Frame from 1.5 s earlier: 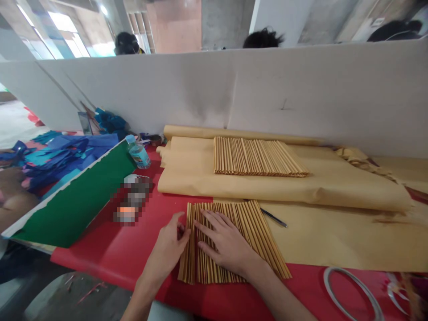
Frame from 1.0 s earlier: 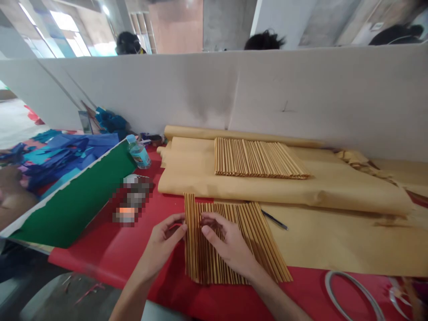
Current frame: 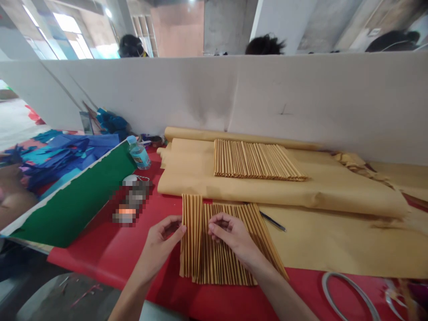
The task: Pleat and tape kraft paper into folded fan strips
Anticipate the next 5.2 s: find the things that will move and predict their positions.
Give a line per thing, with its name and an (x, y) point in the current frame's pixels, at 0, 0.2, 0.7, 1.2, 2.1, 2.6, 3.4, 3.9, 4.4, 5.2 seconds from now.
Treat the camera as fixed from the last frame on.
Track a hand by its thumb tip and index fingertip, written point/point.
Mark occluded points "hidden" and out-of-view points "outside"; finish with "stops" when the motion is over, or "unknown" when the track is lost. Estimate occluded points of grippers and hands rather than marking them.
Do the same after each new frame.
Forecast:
narrow pleated kraft paper strip: (192, 236) (193, 236) (197, 239) (199, 243) (197, 237) (195, 238) (179, 241) stops
left hand: (187, 225)/(186, 221) (188, 227)/(188, 222) (188, 227)/(188, 221) (192, 230)/(192, 224) (183, 226)/(183, 222) (177, 226)/(175, 220) (183, 244)/(188, 218) (187, 247)/(194, 221) unknown
right hand: (208, 225)/(210, 225) (206, 228)/(207, 221) (208, 233)/(212, 229) (210, 230)/(213, 234) (213, 221)/(215, 231) (216, 220)/(218, 230) (197, 247)/(194, 223) (198, 248)/(194, 221) (198, 248)/(194, 221) (267, 244)/(266, 237)

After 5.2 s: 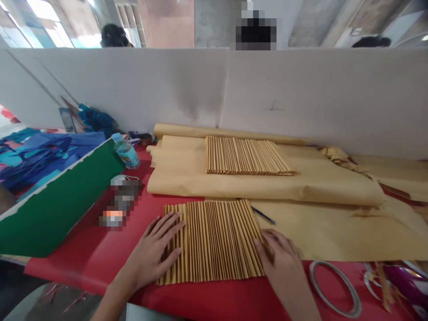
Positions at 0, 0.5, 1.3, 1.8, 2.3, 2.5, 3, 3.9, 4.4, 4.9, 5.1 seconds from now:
left hand: (178, 247)/(186, 222) (178, 247)/(185, 222) (176, 246)/(184, 221) (179, 250)/(187, 223) (183, 249)/(190, 223) (183, 250)/(191, 224) (190, 281)/(193, 235) (192, 285)/(195, 237) (194, 285)/(195, 237) (192, 282)/(195, 236) unknown
right hand: (257, 239)/(257, 232) (262, 243)/(263, 233) (199, 274)/(202, 245) (208, 257)/(202, 232) stops

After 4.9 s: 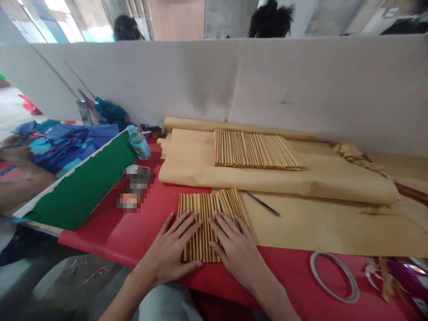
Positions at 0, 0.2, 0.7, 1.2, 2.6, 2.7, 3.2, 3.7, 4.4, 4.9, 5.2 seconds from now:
narrow pleated kraft paper strip: (189, 227) (187, 227) (183, 225) (183, 223) (157, 217) stops
wide pleated kraft paper sheet: (226, 225) (226, 225) (228, 224) (239, 225) stops
thin white tape roll: (335, 276) (335, 276) (335, 276) (341, 281) (308, 248) (283, 235) (233, 191) (238, 197) (237, 198) (233, 205) (233, 205)
right hand: (212, 239)/(208, 220) (212, 239)/(208, 220) (230, 239)/(225, 223) (318, 286)/(315, 266) (312, 269)/(312, 259) (297, 253)/(295, 243) (247, 193)/(243, 188) (248, 198)/(245, 196) (243, 205)/(239, 203) (240, 208)/(233, 205) (240, 208)/(234, 205)

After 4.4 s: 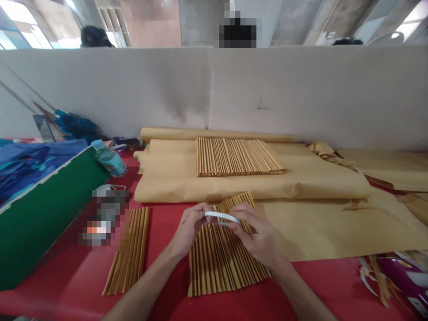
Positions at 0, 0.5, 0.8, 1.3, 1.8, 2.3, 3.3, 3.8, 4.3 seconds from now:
thin white tape roll: (221, 218) (217, 229) (217, 228) (215, 229) (221, 219) (217, 222) (223, 218) (215, 207) (210, 206)
left hand: (209, 213)/(211, 223) (125, 208)/(104, 198) (125, 203)/(105, 195) (157, 200)/(160, 188) (218, 217)/(218, 224) (215, 220)/(217, 233) (219, 222)/(223, 229) (222, 218)/(227, 217) (219, 216)/(226, 214)
right hand: (230, 223)/(225, 222) (226, 229)/(218, 227) (227, 228)/(219, 225) (224, 228)/(216, 227) (231, 218)/(225, 213) (230, 221)/(224, 216) (231, 215)/(230, 206) (230, 217)/(224, 201) (230, 217)/(224, 202)

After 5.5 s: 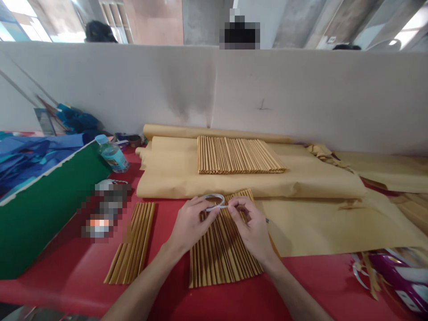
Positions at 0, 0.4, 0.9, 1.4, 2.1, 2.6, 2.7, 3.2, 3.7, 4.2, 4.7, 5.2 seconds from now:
wide pleated kraft paper sheet: (228, 239) (228, 239) (228, 239) (228, 239) (228, 239) (228, 239) (228, 239) (228, 239) (228, 239) (228, 239) (226, 240) (219, 243)
thin white tape roll: (212, 202) (211, 200) (213, 201) (207, 202) (208, 202) (207, 203) (185, 188) (171, 178) stops
short piece of white tape: (225, 207) (226, 206) (229, 205) (229, 204) (224, 213) (218, 219) (222, 222) (221, 206) (217, 206) (211, 217) (221, 207) (221, 207)
left hand: (219, 209)/(220, 209) (215, 207)/(220, 209) (219, 209)/(216, 213) (214, 207)/(217, 209) (215, 211)/(216, 215) (204, 205)/(208, 210) (187, 190)/(193, 194) (206, 201)/(209, 194) (212, 207)/(213, 212) (203, 218)/(204, 219) (191, 232)/(188, 230) (181, 234)/(188, 227)
right hand: (231, 206)/(229, 207) (230, 208)/(233, 208) (234, 204)/(238, 199) (237, 203)/(239, 196) (225, 214)/(222, 214) (228, 219)/(220, 221) (231, 220)/(222, 223) (226, 220)/(220, 208) (222, 221)/(221, 198) (222, 219)/(220, 222) (232, 212)/(231, 214) (232, 213)/(231, 215)

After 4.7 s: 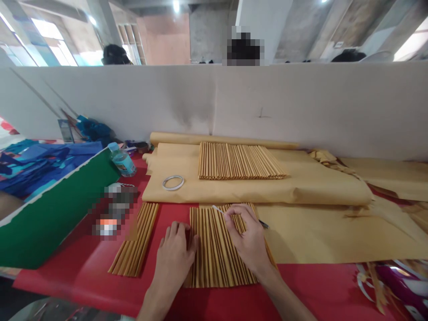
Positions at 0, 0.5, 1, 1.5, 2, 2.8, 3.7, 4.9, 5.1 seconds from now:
wide pleated kraft paper sheet: (226, 244) (219, 248) (208, 251) (212, 256) (230, 271) (239, 268) stops
short piece of white tape: (219, 210) (218, 210) (217, 212) (214, 215) (235, 189) (238, 199) (229, 206) (226, 208) (225, 208)
left hand: (191, 235)/(188, 233) (182, 236)/(188, 229) (184, 226)/(183, 215) (194, 222)/(194, 231) (218, 239)/(212, 234) (228, 222)/(221, 227) (228, 224)/(224, 223) (223, 222)/(223, 220) (224, 221)/(223, 219)
right hand: (229, 215)/(228, 217) (229, 216)/(228, 218) (228, 218)/(226, 220) (224, 220)/(222, 223) (228, 213)/(235, 192) (239, 205)/(241, 202) (229, 213)/(238, 212) (231, 213)/(236, 216) (231, 213)/(236, 217)

